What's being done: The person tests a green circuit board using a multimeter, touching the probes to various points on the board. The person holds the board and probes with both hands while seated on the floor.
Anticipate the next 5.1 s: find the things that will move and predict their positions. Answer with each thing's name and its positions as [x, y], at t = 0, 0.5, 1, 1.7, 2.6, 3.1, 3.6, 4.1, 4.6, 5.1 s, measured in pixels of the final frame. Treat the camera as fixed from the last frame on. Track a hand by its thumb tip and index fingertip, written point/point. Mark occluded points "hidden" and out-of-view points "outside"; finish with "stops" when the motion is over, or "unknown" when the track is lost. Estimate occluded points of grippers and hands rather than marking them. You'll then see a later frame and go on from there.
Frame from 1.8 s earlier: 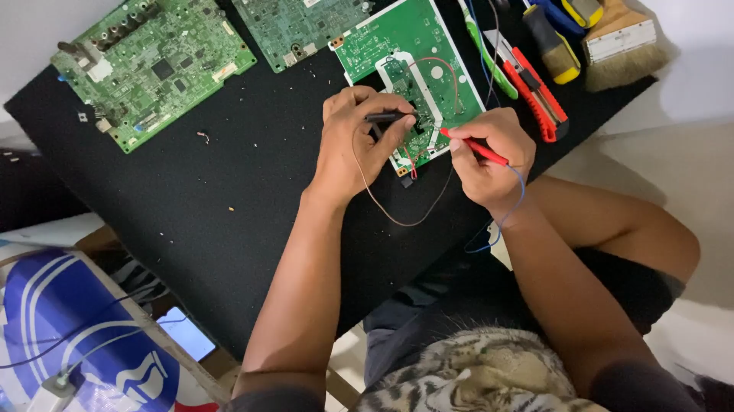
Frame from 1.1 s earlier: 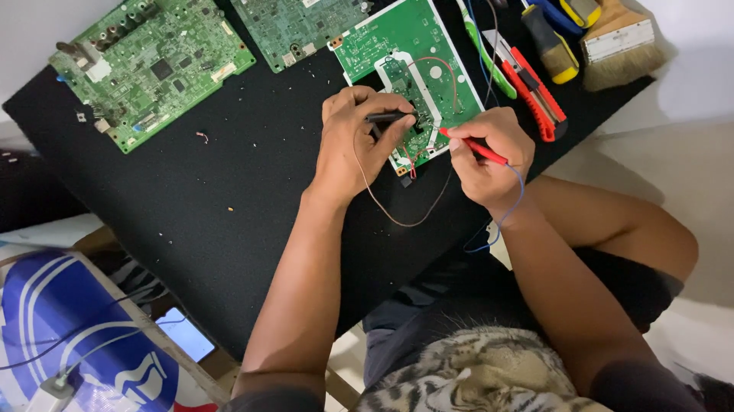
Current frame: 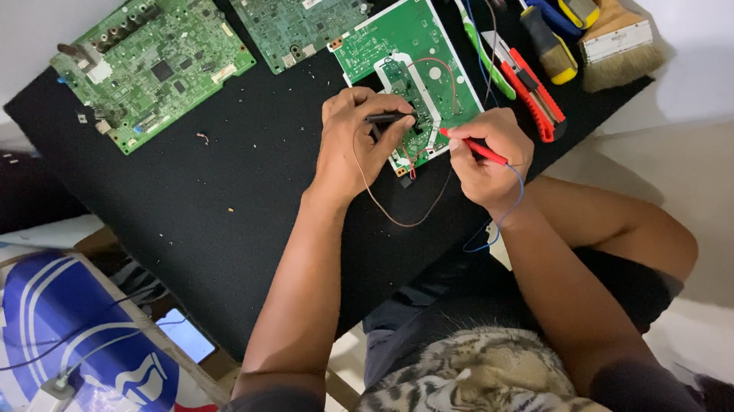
left hand: [412, 115]/[405, 89] [410, 116]/[402, 89] [410, 114]/[404, 88] [409, 116]/[399, 89] [407, 115]/[399, 93] [404, 124]/[399, 101] [402, 120]/[397, 99] [403, 118]/[401, 96] [402, 119]/[400, 102] [406, 120]/[404, 105]

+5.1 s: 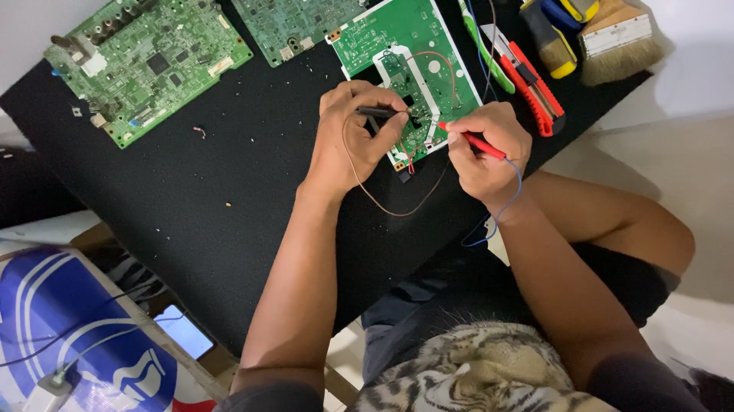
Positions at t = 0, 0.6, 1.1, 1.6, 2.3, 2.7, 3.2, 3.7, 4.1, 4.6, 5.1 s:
left hand: [406, 114]/[404, 98] [400, 118]/[398, 105] [401, 119]/[403, 113] [401, 118]/[403, 112] [403, 112]/[404, 111] [395, 110]/[397, 107] stops

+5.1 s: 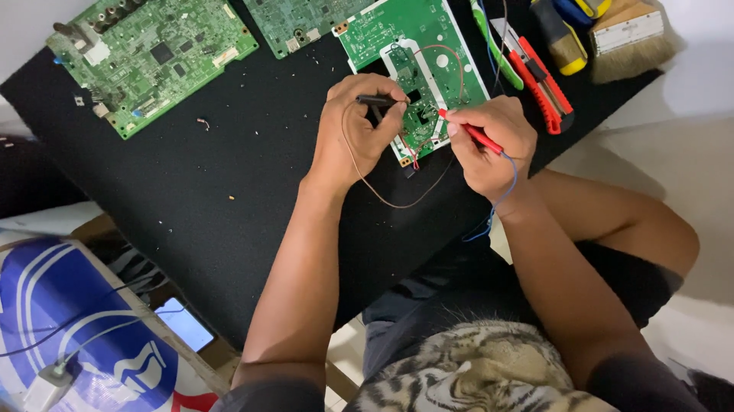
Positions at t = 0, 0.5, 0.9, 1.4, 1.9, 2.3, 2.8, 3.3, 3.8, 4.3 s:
right hand: [453, 120]/[450, 116] [452, 122]/[447, 117] [464, 123]/[463, 108] [458, 119]/[456, 108] [455, 119]/[451, 109] [454, 120]/[450, 109] [453, 120]/[449, 110] [448, 119]/[446, 110] [450, 128]/[450, 120] [453, 130]/[449, 119]

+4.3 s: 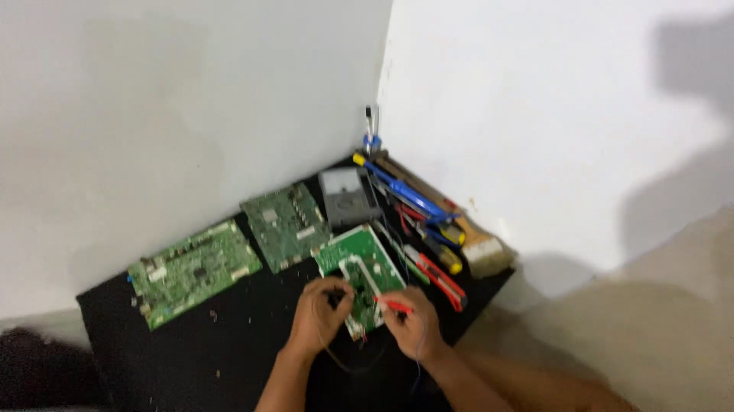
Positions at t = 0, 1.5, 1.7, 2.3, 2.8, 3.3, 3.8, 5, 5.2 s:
green circuit board with white border: [362, 278] [362, 278] [362, 278] [362, 278] [360, 282] [360, 282] [358, 282] [363, 293] [363, 293]
black multimeter probe: [334, 292] [320, 284] [317, 283] [317, 282] [319, 283] [325, 283] [327, 282] [333, 286] [333, 288]
left hand: [352, 293]/[353, 296] [336, 281]/[335, 276] [333, 281]/[332, 277] [332, 282]/[332, 278] [333, 283]/[333, 278] [338, 281]/[337, 275] [340, 282]/[339, 276] [344, 285]/[343, 281] [343, 285]/[343, 281]

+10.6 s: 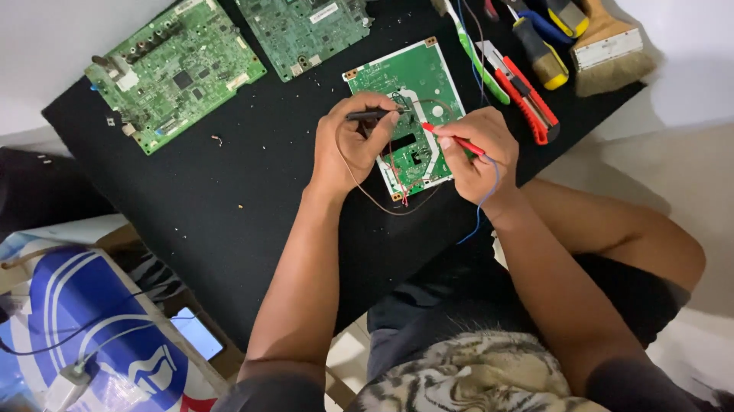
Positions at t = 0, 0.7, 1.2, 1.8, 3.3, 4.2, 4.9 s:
green circuit board with white border: [411, 118] [411, 118] [411, 118] [411, 118] [411, 118] [399, 96] [399, 91]
black multimeter probe: [369, 114] [370, 115] [370, 115] [369, 116] [369, 116] [371, 124] [387, 127]
red multimeter probe: [454, 138] [456, 137] [456, 139] [454, 139] [500, 113] [480, 137] [475, 149]
left hand: [389, 112]/[391, 104] [393, 114]/[393, 107] [393, 113]/[394, 107] [391, 113]/[392, 107] [392, 116]/[389, 105] [395, 121]/[398, 121] [409, 130]/[408, 125]
right hand: [445, 132]/[436, 132] [447, 131]/[439, 130] [446, 132]/[437, 132] [444, 131]/[436, 131] [474, 124]/[489, 94] [466, 130]/[465, 117] [460, 138]/[454, 141]

